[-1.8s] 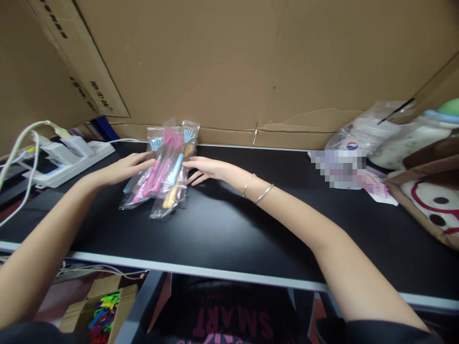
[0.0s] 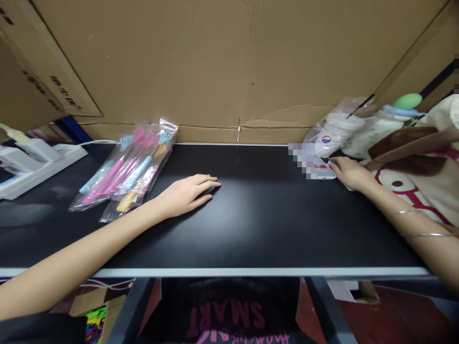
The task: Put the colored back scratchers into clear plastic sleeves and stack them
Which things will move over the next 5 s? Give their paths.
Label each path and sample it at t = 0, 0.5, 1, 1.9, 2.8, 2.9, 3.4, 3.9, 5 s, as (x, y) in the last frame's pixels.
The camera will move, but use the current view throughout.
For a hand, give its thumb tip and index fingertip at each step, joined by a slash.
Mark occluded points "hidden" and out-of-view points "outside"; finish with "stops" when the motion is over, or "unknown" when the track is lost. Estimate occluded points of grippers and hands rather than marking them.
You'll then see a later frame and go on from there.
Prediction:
blue back scratcher in clear sleeve: (142, 169) (142, 169) (143, 168) (205, 192) (240, 202) (238, 202) (245, 211) stops
pink and white header card: hidden hidden hidden hidden hidden hidden hidden (346, 168) (246, 140)
left hand: (210, 194)/(218, 184) (188, 171)/(194, 166) (158, 159)/(144, 151) (212, 189)/(215, 180) (236, 188)/(243, 173) (239, 194)/(252, 179) (241, 173)/(248, 167) (231, 164)/(234, 159) (227, 150)/(227, 148)
right hand: (328, 164)/(326, 161) (331, 165)/(330, 164) (335, 164)/(333, 162) (262, 184)/(255, 184) (230, 185)/(227, 174) (234, 187)/(229, 176) (288, 152)/(284, 154) (330, 158)/(341, 159) (244, 142)/(247, 139)

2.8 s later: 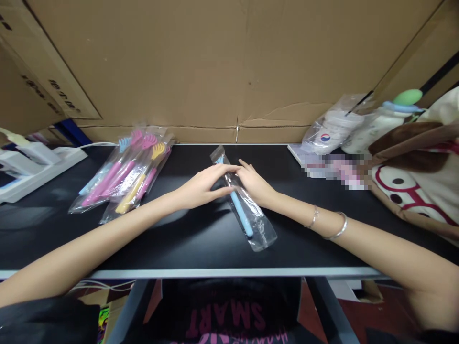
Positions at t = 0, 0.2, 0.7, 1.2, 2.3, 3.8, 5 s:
blue back scratcher in clear sleeve: (239, 202) (237, 202) (244, 211) stops
pink and white header card: hidden hidden hidden (347, 166) (244, 139) (231, 150) (231, 156)
left hand: (234, 188)/(241, 172) (237, 194)/(250, 179) (239, 172)/(247, 166) (230, 163)/(233, 159) (226, 149)/(226, 148) (227, 149)/(229, 145) (224, 149)/(231, 145)
right hand: (229, 185)/(226, 174) (233, 187)/(228, 176) (287, 151)/(283, 153) (330, 156)/(341, 157) (242, 142)/(245, 138) (234, 147)/(234, 144) (234, 155)/(230, 152)

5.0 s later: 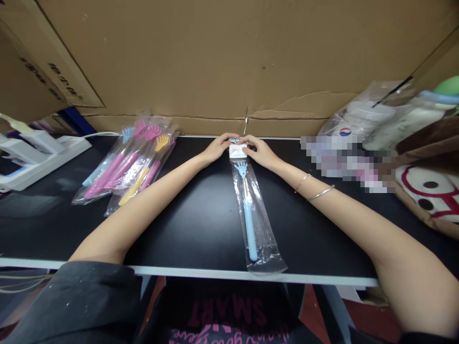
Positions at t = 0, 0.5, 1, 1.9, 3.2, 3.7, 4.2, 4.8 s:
blue back scratcher in clear sleeve: (249, 206) (249, 209) (249, 207) (249, 211) (257, 197) (267, 200) (266, 197) (251, 194)
pink and white header card: (238, 150) (238, 152) (240, 153) (240, 157) (246, 143) (241, 146) (241, 144) (240, 142)
left hand: (231, 143)/(239, 139) (230, 143)/(239, 137) (230, 140)/(237, 135) (236, 151)/(241, 140) (237, 142)/(243, 141) (237, 149)/(242, 140) (234, 145)/(237, 142) (231, 144)/(235, 139)
right hand: (242, 150)/(238, 146) (239, 151)/(237, 148) (244, 147)/(244, 138) (241, 151)/(243, 144) (242, 145)/(243, 150) (243, 142)/(243, 148) (243, 144)/(247, 151) (245, 146)/(247, 153)

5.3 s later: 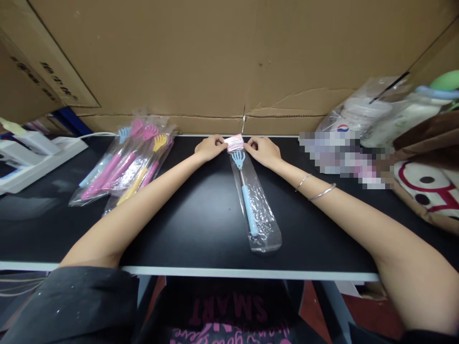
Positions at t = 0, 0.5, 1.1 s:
blue back scratcher in clear sleeve: (248, 193) (255, 195) (249, 148)
pink and white header card: (235, 143) (223, 148) (210, 142)
left hand: (227, 145)/(225, 146) (218, 151)/(212, 153) (205, 152)/(198, 154)
right hand: (244, 146)/(247, 150) (237, 182)/(243, 174) (252, 150)/(248, 149)

